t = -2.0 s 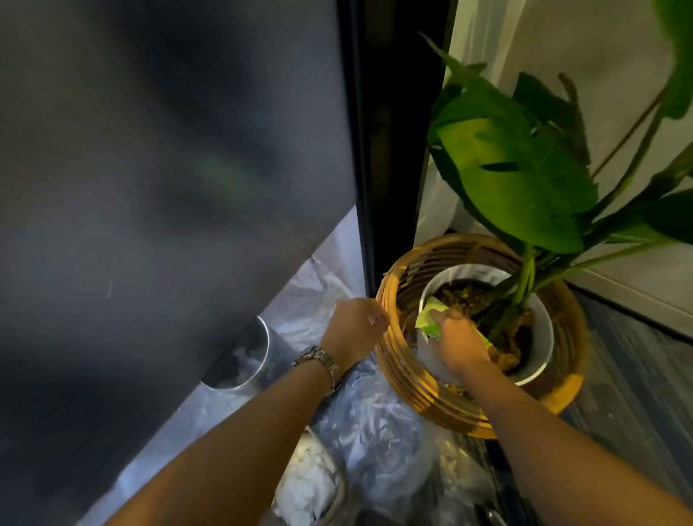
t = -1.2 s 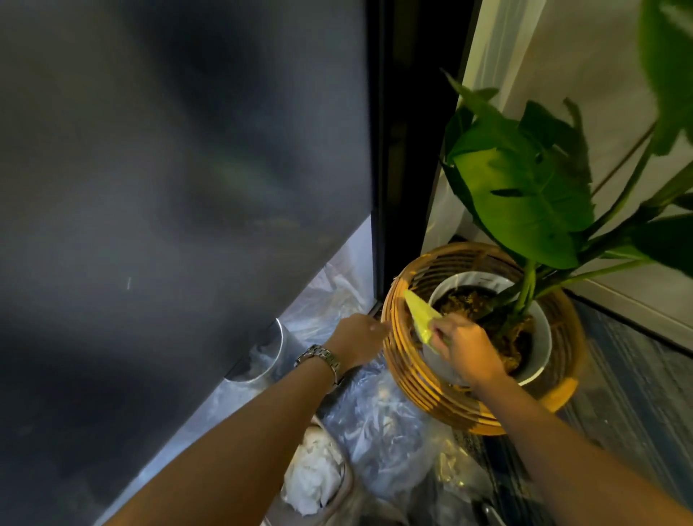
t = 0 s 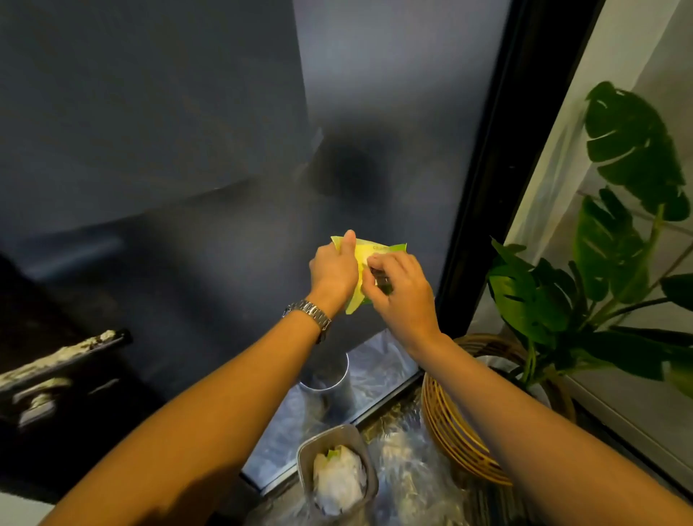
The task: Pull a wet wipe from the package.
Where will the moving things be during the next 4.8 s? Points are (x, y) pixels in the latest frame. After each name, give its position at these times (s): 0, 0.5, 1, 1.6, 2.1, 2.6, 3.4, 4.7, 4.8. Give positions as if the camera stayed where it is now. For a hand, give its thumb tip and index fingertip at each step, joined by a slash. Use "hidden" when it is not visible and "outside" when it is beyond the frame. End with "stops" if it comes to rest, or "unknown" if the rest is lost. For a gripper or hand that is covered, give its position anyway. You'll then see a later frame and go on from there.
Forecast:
green wet wipe package: (365, 266) (392, 256) (390, 291) (388, 303) (389, 298) (387, 308) (399, 314) (407, 285) (402, 281)
white wet wipe: hidden hidden hidden hidden hidden hidden (395, 249) (381, 335) (381, 330)
left hand: (348, 227)/(359, 258) (355, 220)/(368, 245) (390, 275)/(388, 270) (395, 271)/(384, 260) (385, 290)/(373, 284) (390, 281)/(384, 286) (368, 210)/(362, 228) (389, 265)/(395, 289) (386, 260)/(394, 283)
right hand: (364, 272)/(367, 267) (447, 228)/(439, 233) (426, 230)/(430, 236) (415, 237)/(417, 241) (415, 236)/(418, 242) (413, 246)/(418, 250) (438, 254)/(445, 257) (441, 245)/(438, 254) (420, 255)/(416, 265)

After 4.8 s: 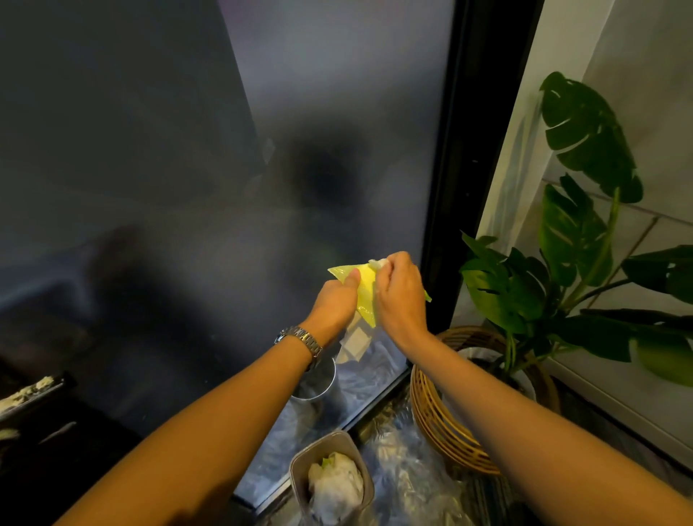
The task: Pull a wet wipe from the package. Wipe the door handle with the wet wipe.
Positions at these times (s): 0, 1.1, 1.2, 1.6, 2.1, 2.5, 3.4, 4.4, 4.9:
green wet wipe package: (368, 289) (414, 331) (422, 341) (446, 394) (454, 400) (458, 390) (449, 433) (449, 433) hidden
white wet wipe: (354, 339) (380, 352) (378, 348) (381, 359) (388, 364) (388, 352) (297, 339) (109, 307) outside
left hand: (354, 267)/(364, 290) (385, 319)/(385, 329) (379, 322)/(380, 329) (380, 342)/(384, 347) (386, 351)/(391, 351) (380, 352)/(388, 350) (283, 339)/(288, 336) (75, 267)/(101, 257) outside
right hand: (386, 260)/(383, 270) (425, 329)/(422, 337) (434, 338)/(431, 344) (453, 393)/(455, 401) (459, 406)/(467, 400) (430, 393)/(438, 396) (314, 339)/(330, 326) (70, 276)/(100, 285) (19, 269)/(21, 266)

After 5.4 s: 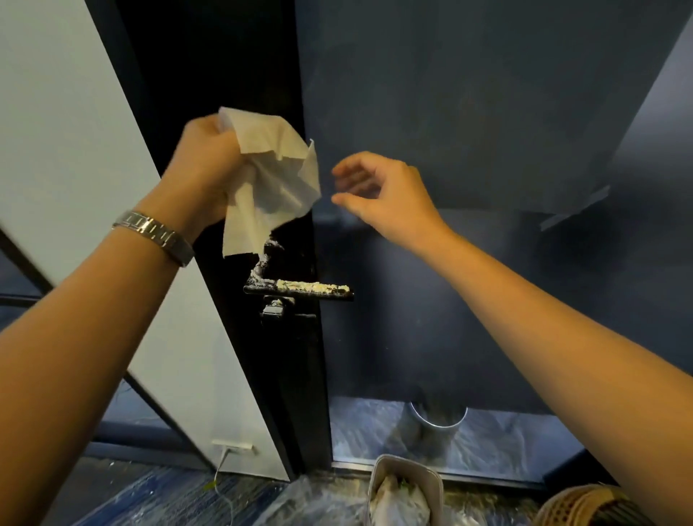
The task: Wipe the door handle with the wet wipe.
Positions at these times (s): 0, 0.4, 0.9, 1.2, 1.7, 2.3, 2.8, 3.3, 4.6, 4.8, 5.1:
white wet wipe: (269, 177) (252, 198) (261, 236) (253, 252) (251, 261) (264, 261) (268, 260) (276, 262) (277, 257) (275, 260) (286, 261)
left hand: (276, 136)/(272, 138) (252, 154)/(249, 151) (259, 195)/(264, 201) (236, 203)/(248, 212) (230, 211)/(248, 219) (257, 223)/(269, 226) (258, 219)/(265, 224) (264, 242)/(274, 232) (250, 237)/(250, 240) (249, 251)/(241, 255) (284, 255)/(257, 238)
right hand: (335, 196)/(332, 177) (289, 163)/(280, 93) (291, 151)/(280, 99) (293, 151)/(281, 98) (294, 149)/(282, 98) (295, 151)/(282, 100) (296, 151)/(282, 99) (295, 152)/(282, 101) (298, 164)/(280, 104) stops

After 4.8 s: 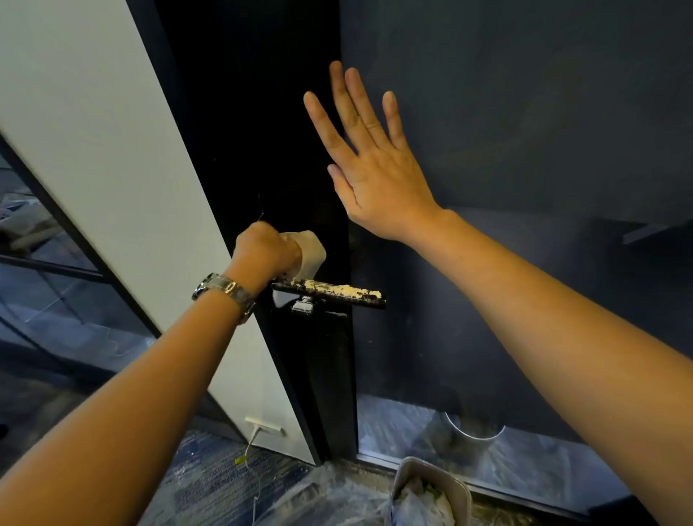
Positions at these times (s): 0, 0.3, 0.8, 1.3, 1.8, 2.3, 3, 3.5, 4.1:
white wet wipe: (306, 256) (318, 259) (304, 260) (315, 261) (325, 267) (319, 266) (320, 253) (305, 253) (293, 260)
left hand: (281, 245)/(273, 249) (316, 252)/(290, 232) (293, 235)/(284, 232) (306, 251)/(293, 254) (309, 236)/(304, 236) (321, 239)/(297, 238) (308, 243)/(318, 234) (290, 226)/(286, 225) (289, 243)/(290, 232)

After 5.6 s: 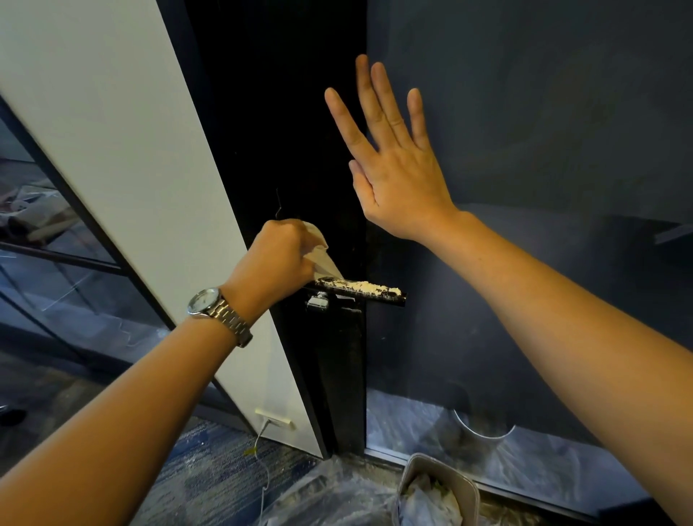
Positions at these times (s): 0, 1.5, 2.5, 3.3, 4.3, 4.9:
white wet wipe: (321, 255) (328, 259) (312, 258) (330, 245) (321, 276) (345, 273)
left hand: (317, 253)/(322, 238) (327, 241)/(318, 240) (300, 226)/(296, 233) (323, 240)/(331, 229) (326, 267)/(325, 259) (347, 274)/(348, 261)

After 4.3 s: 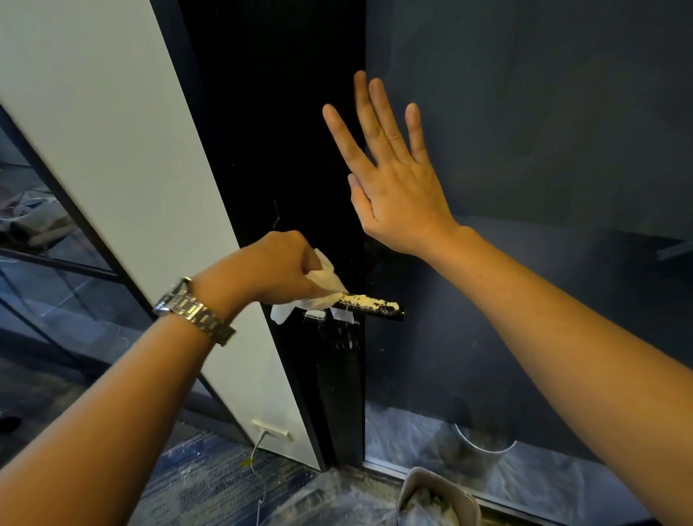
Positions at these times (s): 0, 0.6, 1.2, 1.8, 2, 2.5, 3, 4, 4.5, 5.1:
white wet wipe: (318, 289) (342, 286) (358, 292) (384, 304) (370, 306) (404, 323) (390, 321) (415, 332) (410, 332) (395, 309)
left hand: (323, 280)/(323, 271) (344, 287)/(345, 274) (357, 291)/(362, 281) (369, 305)/(389, 294) (379, 285)/(352, 316) (392, 312)/(406, 295) (395, 298)/(400, 299) (414, 305)/(422, 299) (407, 309)/(420, 302) (380, 291)/(390, 280)

